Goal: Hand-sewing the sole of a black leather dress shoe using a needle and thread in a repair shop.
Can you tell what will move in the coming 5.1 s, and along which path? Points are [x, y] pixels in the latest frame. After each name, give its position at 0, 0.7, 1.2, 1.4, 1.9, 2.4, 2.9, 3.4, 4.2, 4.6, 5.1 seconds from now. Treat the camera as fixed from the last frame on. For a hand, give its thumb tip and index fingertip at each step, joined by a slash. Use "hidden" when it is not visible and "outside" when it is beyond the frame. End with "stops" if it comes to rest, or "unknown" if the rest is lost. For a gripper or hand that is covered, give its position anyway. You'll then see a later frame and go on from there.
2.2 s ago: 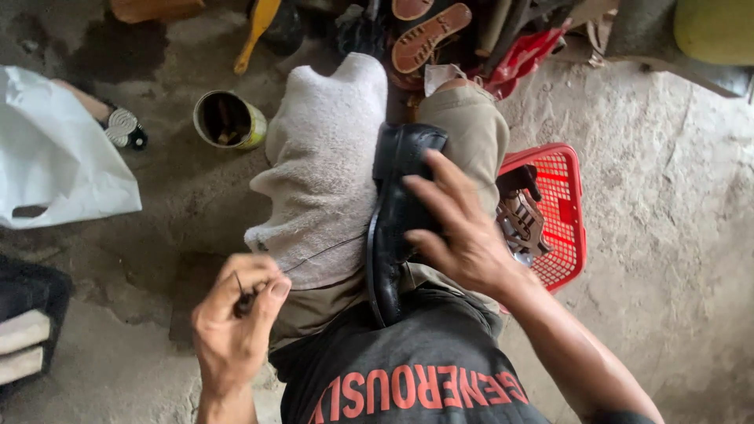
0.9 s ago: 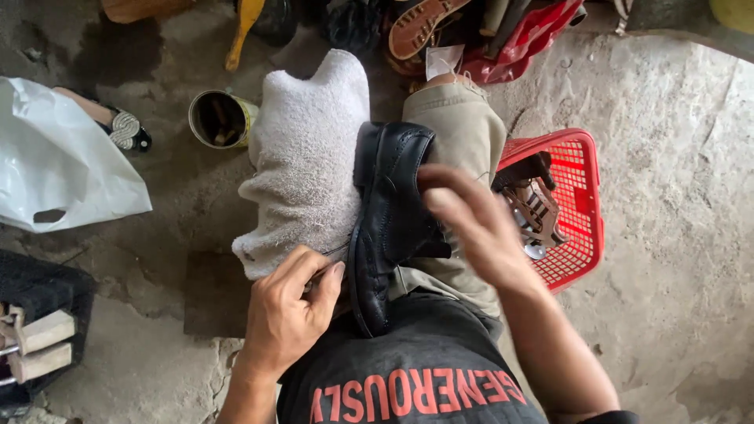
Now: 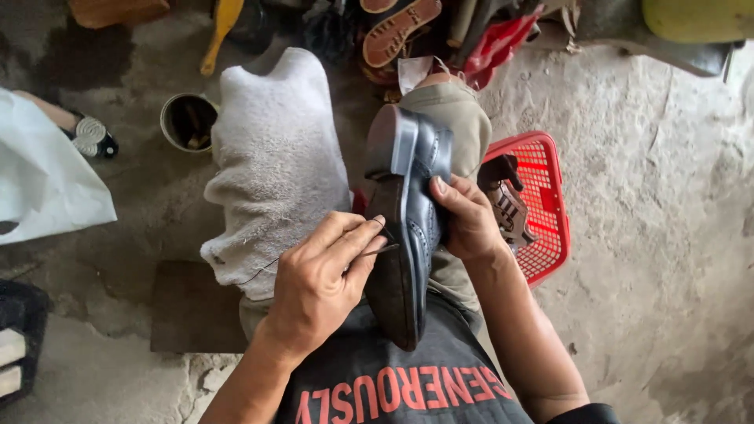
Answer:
black leather dress shoe: [408, 221] [385, 226] [393, 223] [393, 223] [393, 223] [393, 223] [393, 223] [393, 223] [423, 232] stops
sewing awl needle: [368, 253] [104, 360] [120, 325] [249, 298] [321, 274] [301, 278] [338, 264] [253, 280] [402, 289] [438, 281] [436, 279]
black sewing thread: [262, 271] [291, 279] [303, 273] [314, 261] [265, 254] [258, 248] [266, 273] [305, 251] [269, 254] stops
left hand: [380, 237]/[383, 227] [149, 351]/[129, 368] [148, 301]/[135, 287] [285, 284]/[282, 252] [325, 265]/[343, 246] [324, 251]/[326, 233] [342, 245]/[357, 226] [278, 263]/[273, 229] [369, 316]/[391, 288] [408, 313]/[431, 279] [407, 311]/[428, 276]
right hand: [435, 182]/[427, 192] [391, 188]/[381, 201] [419, 200]/[413, 185] [458, 207]/[466, 217] [497, 130]/[489, 147] [498, 109]/[495, 125] [505, 125]/[507, 144] [443, 166]/[426, 142] [469, 232]/[448, 212] stops

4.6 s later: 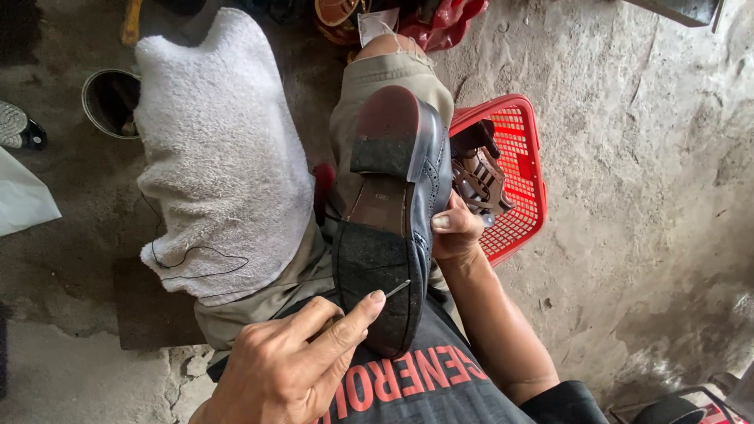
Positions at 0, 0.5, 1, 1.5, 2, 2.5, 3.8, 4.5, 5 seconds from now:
black leather dress shoe: [391, 221] [388, 219] [377, 220] [331, 219] [329, 194] [326, 179] [310, 215] [319, 221] [318, 217]
sewing awl needle: [389, 293] [387, 291] [353, 289] [289, 276] [299, 246] [299, 238] hidden hidden hidden
left hand: [358, 331]/[379, 294] [357, 327]/[376, 291] [310, 329]/[343, 289] [265, 314]/[283, 274] [275, 290]/[293, 243] [280, 283]/[299, 233] [250, 286]/[264, 257] [257, 282]/[266, 253] [260, 281]/[269, 256]
right hand: [436, 222]/[409, 192] [436, 221]/[410, 198] [396, 229]/[384, 209] [333, 271]/[324, 244] [323, 249]/[316, 213] [321, 237]/[320, 216] [402, 131]/[406, 146] [373, 204]/[371, 189] [347, 176]/[336, 171]

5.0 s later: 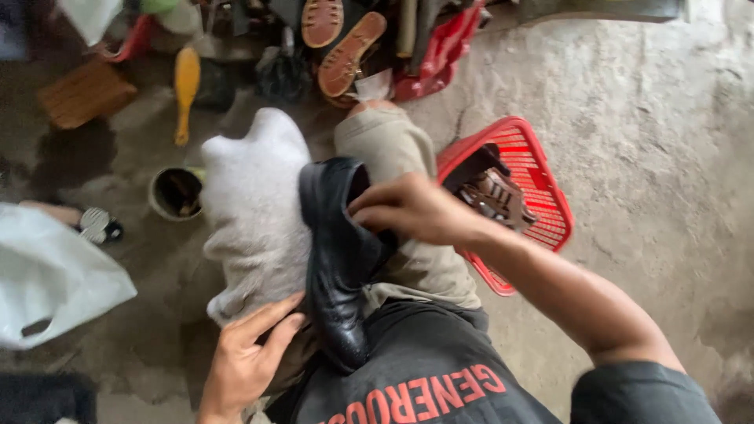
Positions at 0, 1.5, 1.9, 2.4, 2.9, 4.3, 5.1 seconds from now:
sewing awl needle: hidden hidden hidden hidden [245, 347] [272, 359] [232, 410]
black sewing thread: hidden [227, 305] [255, 306] [254, 290] [271, 306] [235, 317] [248, 315]
left hand: [298, 320]/[303, 297] [313, 319]/[313, 284] [316, 324]/[318, 290] [314, 325]/[296, 308] [286, 345]/[230, 370] [296, 350]/[305, 353] [249, 389]/outside
right hand: [356, 218]/[347, 216] [371, 264]/[359, 271] [384, 253]/[364, 258] [374, 239]/[359, 248] [338, 246]/[340, 257] [319, 340]/[304, 290] [341, 316]/[323, 262]

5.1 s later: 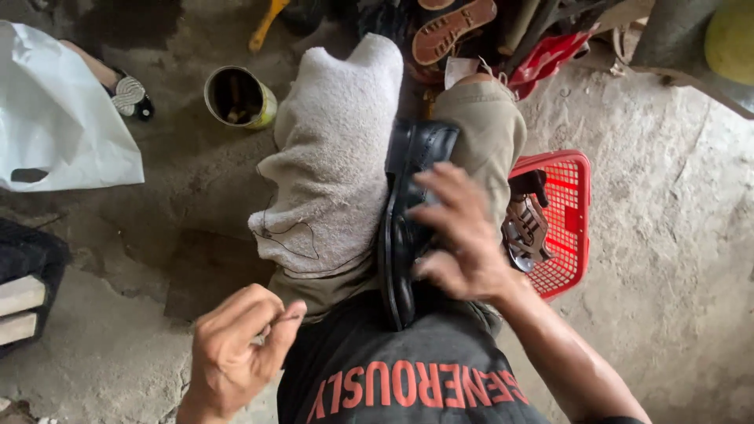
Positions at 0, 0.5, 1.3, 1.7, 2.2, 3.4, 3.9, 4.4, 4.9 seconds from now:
black leather dress shoe: [409, 218] [416, 213] [416, 213] [416, 213] [413, 210] [424, 222] stops
sewing awl needle: [278, 322] [281, 273] [264, 293] [372, 252] [359, 262] [370, 254] [157, 325] [182, 287] [333, 276]
black sewing thread: [295, 239] [311, 240] [308, 227] [298, 224] [299, 221] [285, 236] [331, 258] [338, 254] [373, 243]
left hand: [302, 307]/[272, 337] [291, 266]/[272, 295] [298, 269]/[273, 303] [382, 241]/[361, 268] [379, 254]/[367, 267] [383, 248]/[385, 246] [196, 325]/[179, 346] [207, 276]/[184, 247] [363, 272]/[359, 239]
right hand: [415, 269]/[410, 212] [536, 203]/[505, 191] [557, 185]/[553, 202] [634, 73]/[630, 80] [449, 186]/[447, 159] [421, 184]/[427, 205] [539, 158]/[538, 162] [473, 216]/[469, 208] [489, 211]/[493, 176]

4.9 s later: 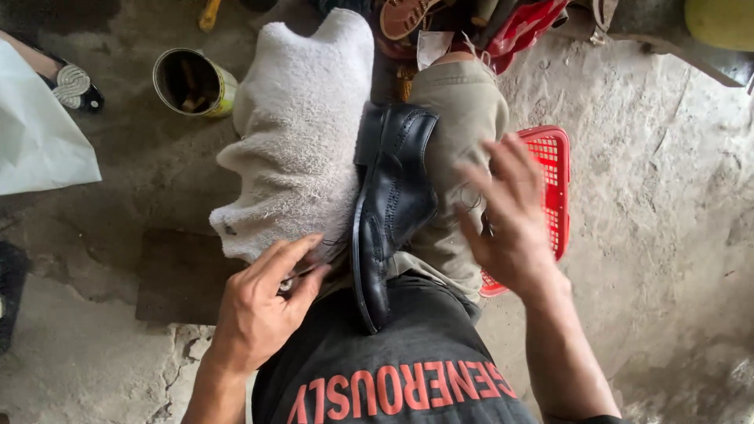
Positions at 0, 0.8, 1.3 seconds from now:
sewing awl needle: [292, 280] [191, 314] [299, 255]
black sewing thread: [330, 245] [320, 264] [334, 246]
left hand: [325, 273]/[318, 240] [246, 316]/[257, 337] [331, 249]/[313, 253]
right hand: [457, 201]/[458, 165] [553, 170]/[534, 182] [569, 84]/[561, 97]

